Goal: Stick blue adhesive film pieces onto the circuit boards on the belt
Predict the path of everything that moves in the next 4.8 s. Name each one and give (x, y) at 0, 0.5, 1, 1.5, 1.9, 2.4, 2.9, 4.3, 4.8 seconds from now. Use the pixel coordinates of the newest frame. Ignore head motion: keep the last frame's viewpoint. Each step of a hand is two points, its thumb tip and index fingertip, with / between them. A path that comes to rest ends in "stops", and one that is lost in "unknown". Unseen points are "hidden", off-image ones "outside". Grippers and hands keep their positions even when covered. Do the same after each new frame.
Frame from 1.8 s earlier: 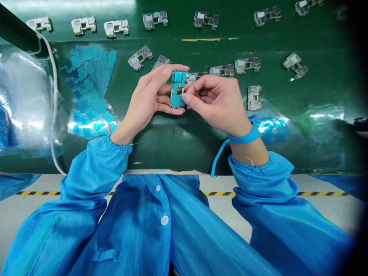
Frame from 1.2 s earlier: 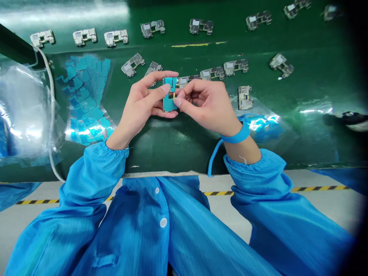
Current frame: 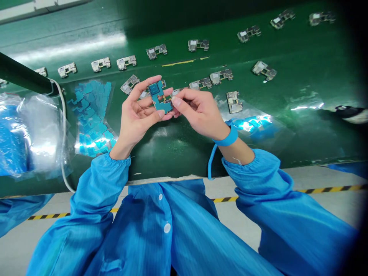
circuit board with metal shields: (160, 97) (157, 106) (148, 107) (170, 10) outside stops
circuit board with metal shields: (198, 44) (198, 44) (198, 44) (142, 70) (108, 85) (3, 173) (109, 130) (148, 95) (137, 99)
clear backing sheet with blue film pieces: (92, 123) (92, 123) (92, 123) (92, 123) (92, 123) (120, 135) (134, 140) (148, 150) (148, 150)
blue adhesive film piece: (160, 97) (158, 106) (155, 109) hidden hidden hidden hidden hidden hidden
blue adhesive film piece: hidden hidden hidden hidden hidden hidden hidden (180, 80) (174, 85)
left hand: (173, 112)/(157, 81) (168, 99)/(165, 91) (163, 98)/(163, 96) (141, 92)/(143, 87) (118, 84)/(117, 71) (49, 154)/(50, 145) (127, 120)/(129, 115) (159, 102)/(152, 91) (144, 88)/(147, 94)
right hand: (170, 101)/(173, 112) (161, 115)/(171, 119) (157, 117)/(163, 122) (165, 55)/(175, 43) (118, 75)/(127, 76) (143, 162)/(137, 150) (144, 165)/(139, 151) (176, 91)/(178, 91) (169, 92)/(172, 94)

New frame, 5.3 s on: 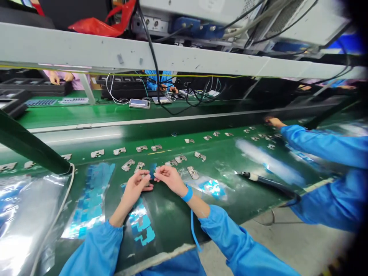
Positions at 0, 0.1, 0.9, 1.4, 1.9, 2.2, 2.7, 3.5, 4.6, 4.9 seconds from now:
blue adhesive film piece: (153, 171) (151, 174) (152, 174) (155, 170) (154, 171) (154, 173) (150, 179) stops
left hand: (152, 176)/(148, 173) (155, 178)/(150, 179) (156, 179)/(151, 181) (151, 175)/(147, 169) (150, 174)/(147, 168) (148, 173)/(148, 169) (145, 172)/(150, 171) stops
right hand: (153, 175)/(156, 176) (152, 177)/(155, 178) (154, 177)/(156, 180) (156, 173)/(158, 177) (156, 174)/(157, 177) (154, 177)/(157, 180) (151, 184)/(155, 186) (150, 186)/(155, 187) stops

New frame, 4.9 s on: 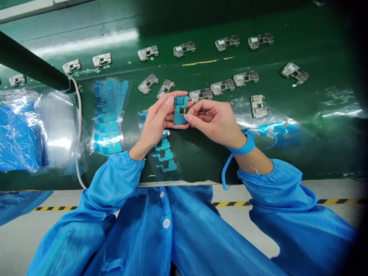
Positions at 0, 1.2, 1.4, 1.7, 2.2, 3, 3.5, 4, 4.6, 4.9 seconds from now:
circuit board with metal shields: (181, 110) (181, 111) (181, 111) (181, 111) (181, 111) (182, 111) (182, 105) (174, 97) (168, 44) (168, 44)
circuit board with metal shields: (184, 49) (184, 49) (184, 49) (184, 49) (184, 49) (184, 49) (184, 49) (184, 49) (185, 35) (139, 84)
blue adhesive film piece: (181, 110) (181, 112) (181, 111) (180, 112) (181, 112) (182, 112) (183, 105) (174, 97) (166, 45) (166, 45)
left hand: (174, 97)/(185, 95) (173, 95)/(186, 95) (173, 96)/(186, 95) (174, 94)/(186, 96) (174, 96)/(187, 96) (185, 103)/(187, 96) (185, 106)/(180, 88) (177, 96)/(168, 85) (151, 88)/(153, 80) (147, 88)/(152, 60)
right hand: (181, 121)/(188, 119) (182, 120)/(190, 119) (181, 120)/(190, 120) (181, 121)/(190, 121) (182, 120)/(190, 121) (182, 121)/(190, 121) (199, 99)/(194, 107) (177, 95)/(183, 101) (177, 43)/(184, 37) (152, 75)/(158, 82)

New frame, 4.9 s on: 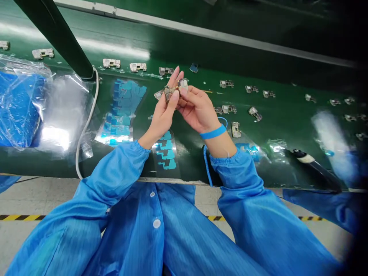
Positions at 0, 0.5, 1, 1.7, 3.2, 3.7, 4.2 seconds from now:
circuit board with metal shields: (176, 89) (188, 123) (188, 116) (194, 111) (196, 118) stops
blue adhesive film piece: (168, 164) (178, 161) (192, 157) (194, 113) (192, 117) stops
left hand: (178, 94)/(184, 76) (192, 120)/(196, 114) (191, 115)/(194, 106) (200, 114)/(187, 116) (195, 108)/(198, 108) (191, 100)/(198, 107) (195, 99)/(199, 109)
right hand: (184, 86)/(180, 93) (170, 166)/(166, 158) (196, 154)/(195, 158) (192, 122)/(196, 118) (196, 123)/(197, 127) stops

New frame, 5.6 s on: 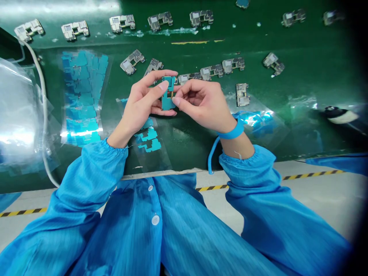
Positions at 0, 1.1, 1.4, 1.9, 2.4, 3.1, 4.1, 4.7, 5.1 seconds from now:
circuit board with metal shields: (168, 93) (171, 85) (173, 75) (165, 92) (165, 91) outside stops
circuit board with metal shields: (160, 21) (160, 21) (160, 21) (160, 21) (160, 21) (193, 15) (148, 82) (151, 86) (149, 89)
blue adhesive film piece: (168, 93) (171, 85) (173, 75) (165, 92) (165, 91) outside stops
blue adhesive film piece: (151, 146) (151, 146) (151, 146) (151, 146) (151, 146) hidden (149, 146) (150, 156) (171, 80)
left hand: (172, 82)/(176, 76) (170, 84)/(172, 67) (175, 96)/(168, 59) (174, 84)/(169, 79) (169, 78)/(171, 70) (140, 63)/(136, 53) (153, 76)/(157, 63) (160, 80)/(158, 56) (172, 80)/(164, 87)
right hand: (170, 101)/(178, 103) (181, 86)/(182, 88) (180, 90)/(181, 99) (165, 107)/(174, 113) (163, 105)/(173, 111) (185, 23)/(194, 18) (153, 149)/(145, 136) (162, 145)/(159, 149) (163, 97)/(178, 88)

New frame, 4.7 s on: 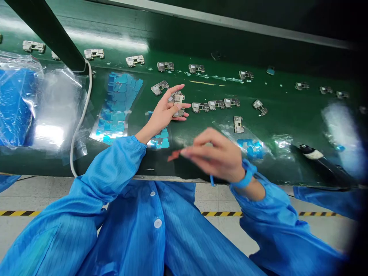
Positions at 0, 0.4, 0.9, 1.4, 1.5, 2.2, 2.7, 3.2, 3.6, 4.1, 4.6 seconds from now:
circuit board with metal shields: (178, 105) (185, 107) (185, 108) (189, 107) (190, 109) (191, 111) (191, 112) (191, 112) (190, 112) (191, 113) (194, 112)
blue adhesive film piece: (175, 155) (196, 104) (195, 103) (192, 108) (190, 109) (189, 111) stops
left hand: (183, 102)/(183, 86) (198, 104)/(187, 108) (195, 104)/(186, 107) (191, 103)/(192, 94) (190, 100)/(193, 97) (190, 98)/(195, 100) (190, 97)/(195, 101) (191, 98)/(197, 101) (188, 98)/(196, 102) (188, 99)/(196, 102) (193, 102)/(195, 102)
right hand: (184, 148)/(182, 151) (188, 114)/(196, 110) (196, 110)/(198, 114) (194, 117)/(193, 119) (192, 118)/(193, 120) (190, 118)/(192, 121) (190, 118)/(193, 120) (190, 118)/(193, 121) stops

